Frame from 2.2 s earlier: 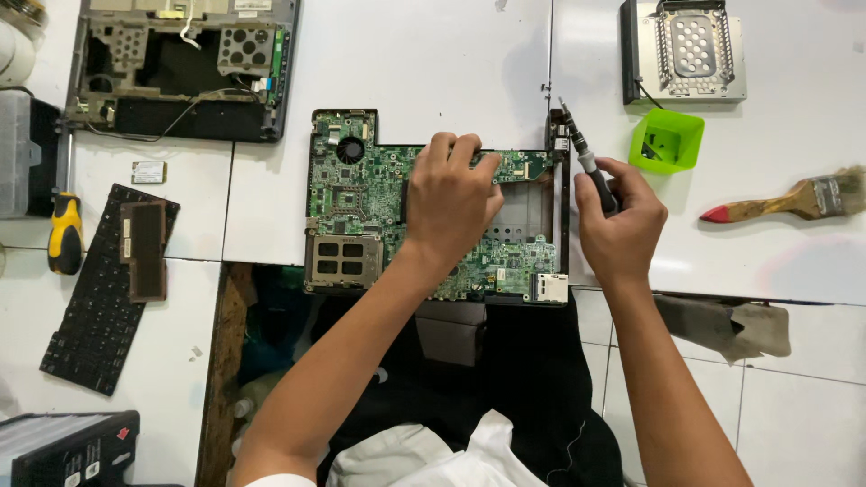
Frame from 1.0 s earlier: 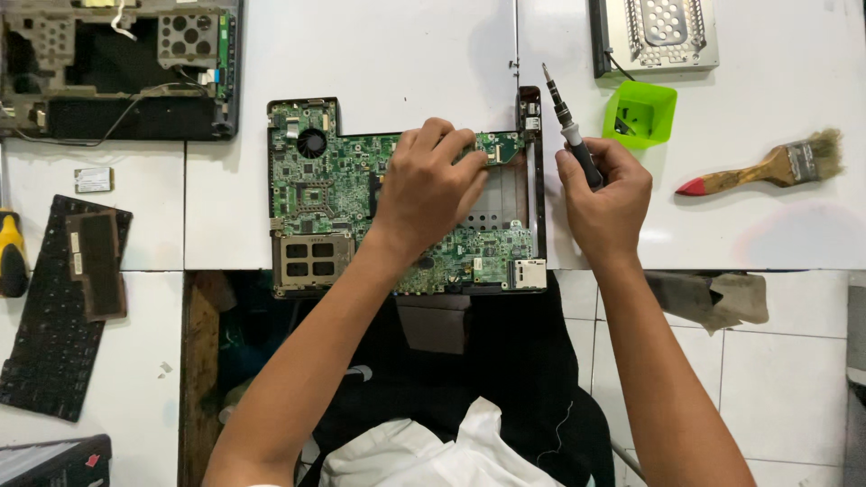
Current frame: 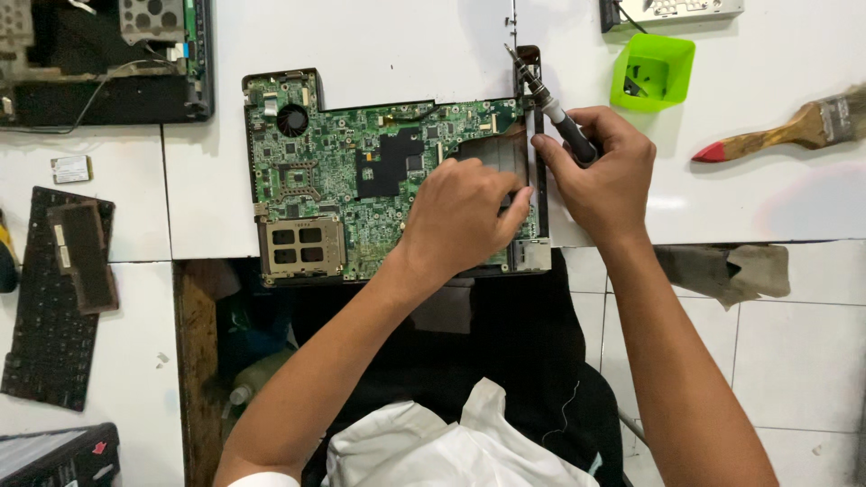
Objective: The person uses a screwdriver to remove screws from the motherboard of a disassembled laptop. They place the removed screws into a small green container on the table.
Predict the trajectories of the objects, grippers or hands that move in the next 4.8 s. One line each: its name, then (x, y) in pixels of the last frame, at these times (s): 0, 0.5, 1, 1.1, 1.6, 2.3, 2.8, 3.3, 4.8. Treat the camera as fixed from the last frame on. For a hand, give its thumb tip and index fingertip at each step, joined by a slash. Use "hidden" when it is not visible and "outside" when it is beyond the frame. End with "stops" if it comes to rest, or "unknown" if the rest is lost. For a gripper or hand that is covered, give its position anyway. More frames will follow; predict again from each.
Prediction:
black and gray precision screwdriver: (553, 111) (558, 113) (604, 121) (563, 154) (476, 174) (506, 213) (464, 238) (457, 237) (432, 234)
left hand: (528, 187)/(515, 190) (519, 182)/(535, 153) (382, 270)/(379, 191) (381, 303)/(381, 188) (391, 300)/(372, 177) (395, 297)/(376, 186) (390, 255)/(372, 189) stops
right hand: (538, 136)/(560, 122) (544, 137)/(562, 130) (568, 138)/(589, 176) (528, 170)/(538, 183) (465, 225)/(478, 212) (527, 216)/(528, 205) (484, 251)/(477, 230) (472, 244)/(479, 227) (464, 275)/(423, 204)

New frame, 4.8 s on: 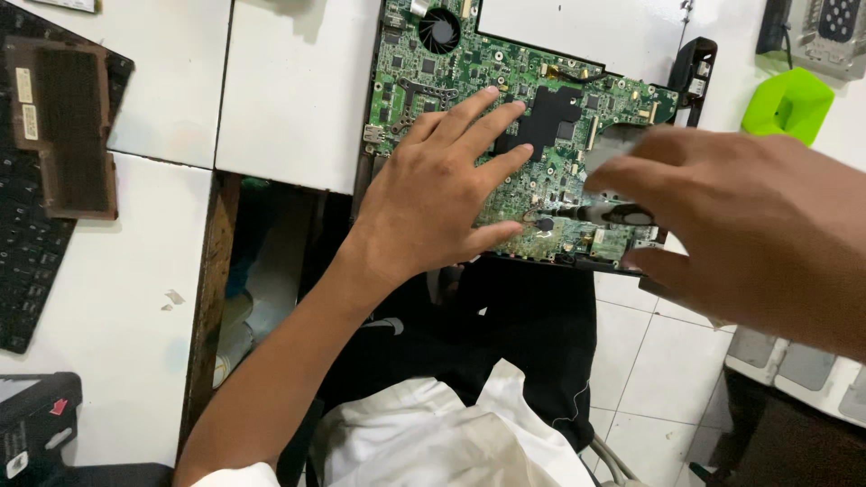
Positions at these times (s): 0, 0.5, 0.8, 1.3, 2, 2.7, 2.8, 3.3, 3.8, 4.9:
black and gray precision screwdriver: (595, 214) (605, 216) (618, 221) (614, 219) (652, 205) (666, 193) (662, 177) (660, 176) (650, 237) (626, 230)
left hand: (519, 230)/(526, 148) (518, 227)/(522, 151) (518, 227)/(522, 150) (520, 226)/(525, 148) (535, 200)/(531, 190) (547, 186)/(550, 203) (553, 188)/(558, 201) (532, 207)/(546, 197) (532, 229)/(543, 194) (527, 228)/(536, 194)
right hand: (630, 267)/(591, 177) (616, 225)/(611, 213) (623, 219)/(678, 243) (641, 242)/(624, 182) (669, 222)/(672, 201) (670, 214)/(679, 196) (660, 192)/(673, 181) (660, 186)/(674, 173) (656, 256)/(655, 240) (646, 247)/(635, 231)

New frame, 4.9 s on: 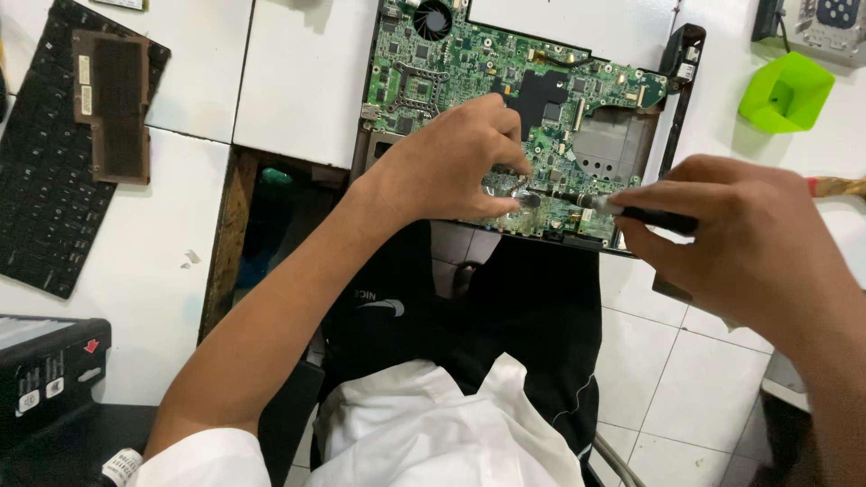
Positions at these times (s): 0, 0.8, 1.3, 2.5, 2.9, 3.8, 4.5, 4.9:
black and gray precision screwdriver: (605, 204) (581, 189) (580, 185) (649, 132) (656, 125) stops
left hand: (516, 208)/(524, 176) (519, 211)/(522, 177) (518, 198)/(519, 181) (538, 159)/(542, 179) (547, 154)/(547, 177) (515, 196)/(526, 181) (523, 194)/(520, 172) (544, 189)/(526, 172)
right hand: (623, 221)/(613, 205) (593, 211)/(587, 177) (595, 185)/(578, 175) (654, 133)/(662, 133) (661, 132)/(665, 128) (663, 131)/(669, 129) stops

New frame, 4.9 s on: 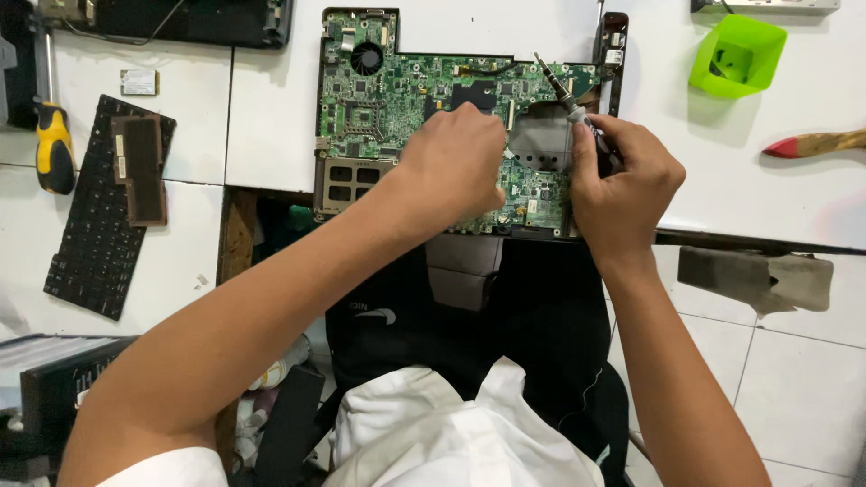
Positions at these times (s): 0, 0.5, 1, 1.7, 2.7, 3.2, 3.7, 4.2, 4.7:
black and gray precision screwdriver: (578, 115) (579, 113) (580, 114) (580, 115) (582, 114) (580, 113) (583, 117) (584, 121) (547, 161)
tiny black screw: hidden hidden hidden hidden hidden (479, 168) (476, 106) (474, 45) outside
left hand: (494, 189)/(469, 175) (471, 191)/(468, 173) (470, 197)/(474, 183) (461, 188)/(455, 188) (464, 181)/(464, 182) (479, 166)/(468, 169) outside outside (451, 59)/(455, 45)
right hand: (584, 117)/(585, 116) (583, 118)/(586, 117) (585, 117)/(590, 117) (585, 117)/(588, 116) (587, 119)/(591, 116) (587, 116)/(590, 116) (590, 131)/(597, 125) (591, 133)/(596, 125) (560, 175)/(558, 154)

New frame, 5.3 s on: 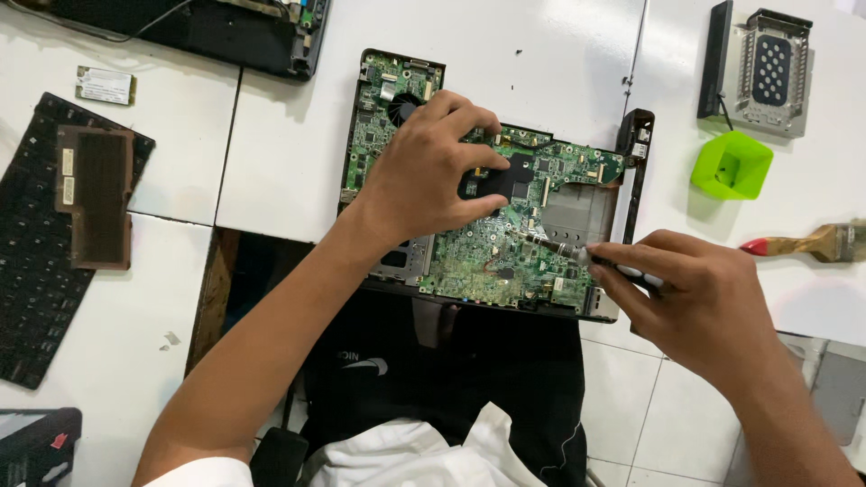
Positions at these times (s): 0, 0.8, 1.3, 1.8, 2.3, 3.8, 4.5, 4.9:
black and gray precision screwdriver: (582, 254) (583, 254) (579, 248) (534, 230) (520, 237) (550, 232) (533, 233) (536, 239)
left hand: (504, 201)/(500, 165) (507, 203)/(499, 167) (507, 203)/(500, 166) (456, 103)/(478, 110) (409, 78)/(452, 94) (502, 213)/(502, 180) stops
right hand: (598, 275)/(590, 259) (595, 272)/(581, 257) (595, 269)/(589, 245) (537, 227)/(620, 254) (550, 231)/(544, 229) (575, 245)/(563, 215) (531, 220)/(541, 232) (541, 248)/(543, 234)

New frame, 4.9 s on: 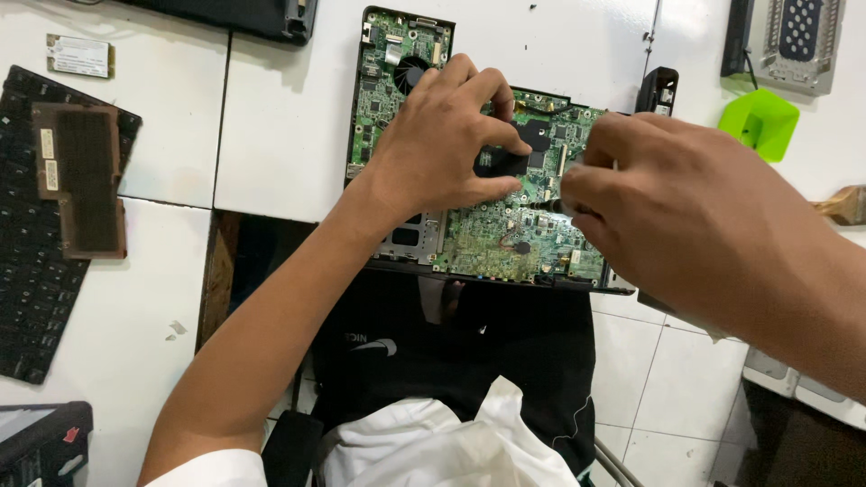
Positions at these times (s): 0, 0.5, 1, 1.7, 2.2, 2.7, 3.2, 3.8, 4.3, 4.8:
black and gray precision screwdriver: (563, 206) (570, 205) (568, 206) (656, 179) (627, 183) (636, 188) (637, 188) (640, 188) stops
left hand: (521, 180)/(517, 151) (522, 183)/(520, 151) (522, 182)/(520, 151) (523, 201)/(516, 195) (515, 204)/(517, 196) (517, 204)/(508, 201) (523, 202)/(526, 186) (510, 194)/(498, 216) (510, 195)/(504, 204) (508, 197)/(500, 205)
right hand: (570, 215)/(570, 201) (629, 207)/(651, 237) (572, 205)/(667, 242) (659, 191)/(673, 169) (623, 191)/(640, 181) (632, 195)/(650, 183) (634, 197)/(648, 188) (636, 197)/(651, 188) stops

